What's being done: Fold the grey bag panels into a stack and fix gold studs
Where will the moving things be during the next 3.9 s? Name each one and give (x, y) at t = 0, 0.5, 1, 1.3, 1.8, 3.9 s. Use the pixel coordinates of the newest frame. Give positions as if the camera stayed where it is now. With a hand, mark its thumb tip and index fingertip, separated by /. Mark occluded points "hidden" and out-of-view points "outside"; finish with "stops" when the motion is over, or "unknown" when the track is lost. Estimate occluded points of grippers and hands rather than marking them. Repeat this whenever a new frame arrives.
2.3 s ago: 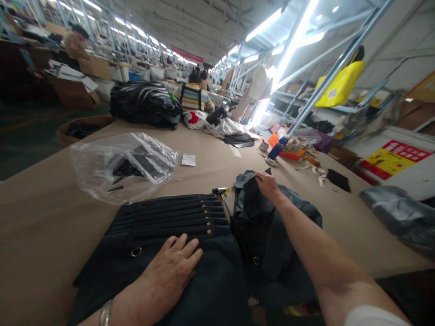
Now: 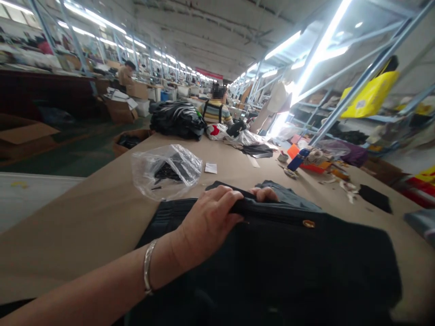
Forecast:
grey bag panel with gold zipper: (285, 263) (249, 276) (212, 303) (195, 289) (205, 264) (200, 271)
grey bag panel with gold zipper: hidden (299, 225) (299, 225) (299, 225) (299, 225) (354, 200)
left hand: (244, 214)/(245, 203) (229, 245)/(225, 254) (195, 246)/(186, 250) (196, 233)/(188, 235) (213, 284)/(225, 253) unknown

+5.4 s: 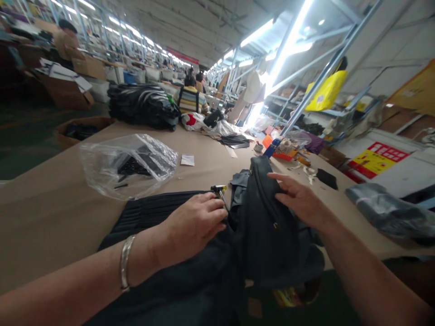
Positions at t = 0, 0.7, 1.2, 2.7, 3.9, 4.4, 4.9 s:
grey bag panel with gold zipper: (268, 222) (226, 256) outside (167, 254) (167, 254) (167, 254) hidden
grey bag panel with gold zipper: hidden hidden (264, 203) (264, 203) (260, 206) (269, 183) (216, 318)
left hand: (224, 224)/(228, 217) (203, 208)/(198, 212) (176, 276)/(172, 283) (192, 266)/(208, 254) unknown
right hand: (276, 196)/(268, 176) (291, 236)/(267, 206) unknown

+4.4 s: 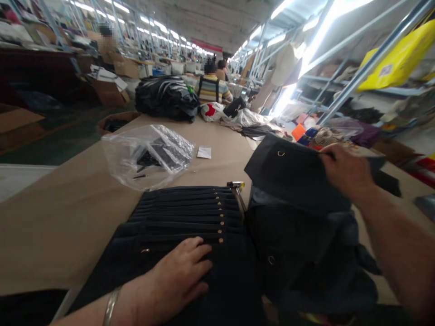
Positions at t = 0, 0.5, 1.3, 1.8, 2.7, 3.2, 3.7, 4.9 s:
grey bag panel with gold zipper: (302, 186) outside (200, 313) (178, 279) (178, 279) (178, 279) (178, 279) hidden
grey bag panel with gold zipper: hidden (302, 223) (302, 223) (302, 223) (300, 222) (317, 220) (319, 229) outside
left hand: (201, 277)/(212, 264) outside (188, 265)/(190, 260) (184, 316)/(207, 267) (181, 312)/(208, 265) (182, 312)/(208, 265) (182, 312)/(204, 267) (134, 296)/(110, 318)
right hand: (320, 157)/(319, 155) outside/(232, 273) (228, 250)/(230, 252) outside (296, 212)/(282, 209) (357, 209)/(343, 209) (334, 208)/(323, 206) (245, 295)/(246, 296)

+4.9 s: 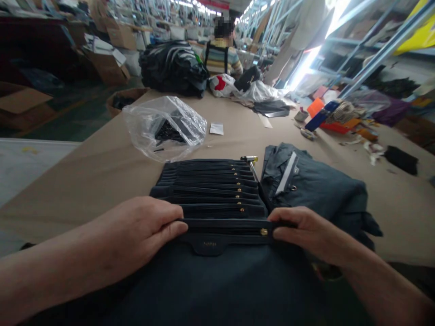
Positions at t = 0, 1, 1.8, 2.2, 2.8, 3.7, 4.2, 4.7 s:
grey bag panel with gold zipper: (221, 267) (213, 247) (203, 231) (203, 231) (203, 231) hidden hidden hidden
grey bag panel with gold zipper: (316, 192) (316, 192) (316, 192) (316, 192) (313, 191) (288, 194) (238, 218) (267, 287)
left hand: (185, 225)/(168, 240) (225, 250)/(234, 222) (207, 252)/(231, 225) (209, 251)/(231, 223) (203, 242)/(229, 215) (270, 187)/(275, 177) (241, 175)/(239, 177) unknown
right hand: (269, 231)/(268, 235) (252, 216)/(247, 217) (277, 184)/(269, 186) (298, 180)/(280, 174) (291, 177)/(279, 176) (270, 156)/(251, 137) (275, 185)/(265, 171) (317, 241)/(289, 228)

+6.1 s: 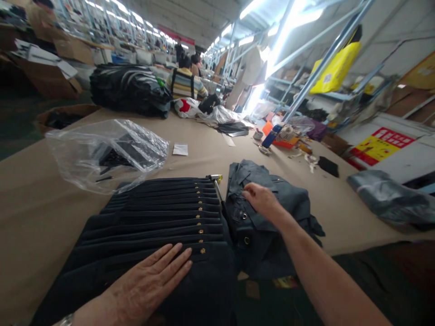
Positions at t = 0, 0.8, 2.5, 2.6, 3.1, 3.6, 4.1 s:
grey bag panel with gold zipper: (272, 199) (263, 186) outside outside outside outside outside
left hand: (155, 303)/(192, 268) (153, 283)/(193, 268) unknown
right hand: (245, 195)/(246, 193) (260, 162)/(259, 166) (211, 294)/(208, 280) (209, 272)/(211, 275) (210, 255)/(213, 262) outside/(165, 320) (208, 292)/(203, 305)

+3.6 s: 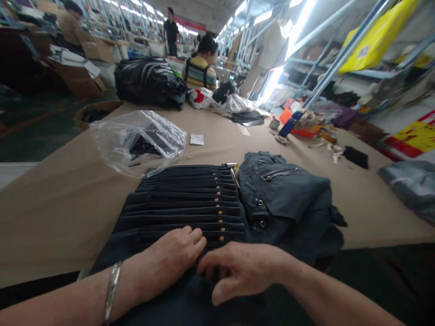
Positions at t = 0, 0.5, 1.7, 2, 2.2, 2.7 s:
grey bag panel with gold zipper: (289, 190) (289, 190) (247, 257) (183, 306) (182, 296) (187, 295)
left hand: (196, 254)/(203, 250) (190, 256)/(203, 246) (190, 248)/(207, 218) (144, 246)/(128, 261) (155, 243)/(145, 251) (195, 261)/(203, 251)
right hand: (212, 312)/(197, 274) (231, 258)/(227, 268) (268, 234)/(252, 229) (233, 267)/(229, 258) (229, 254)/(235, 262) (228, 243)/(233, 252)

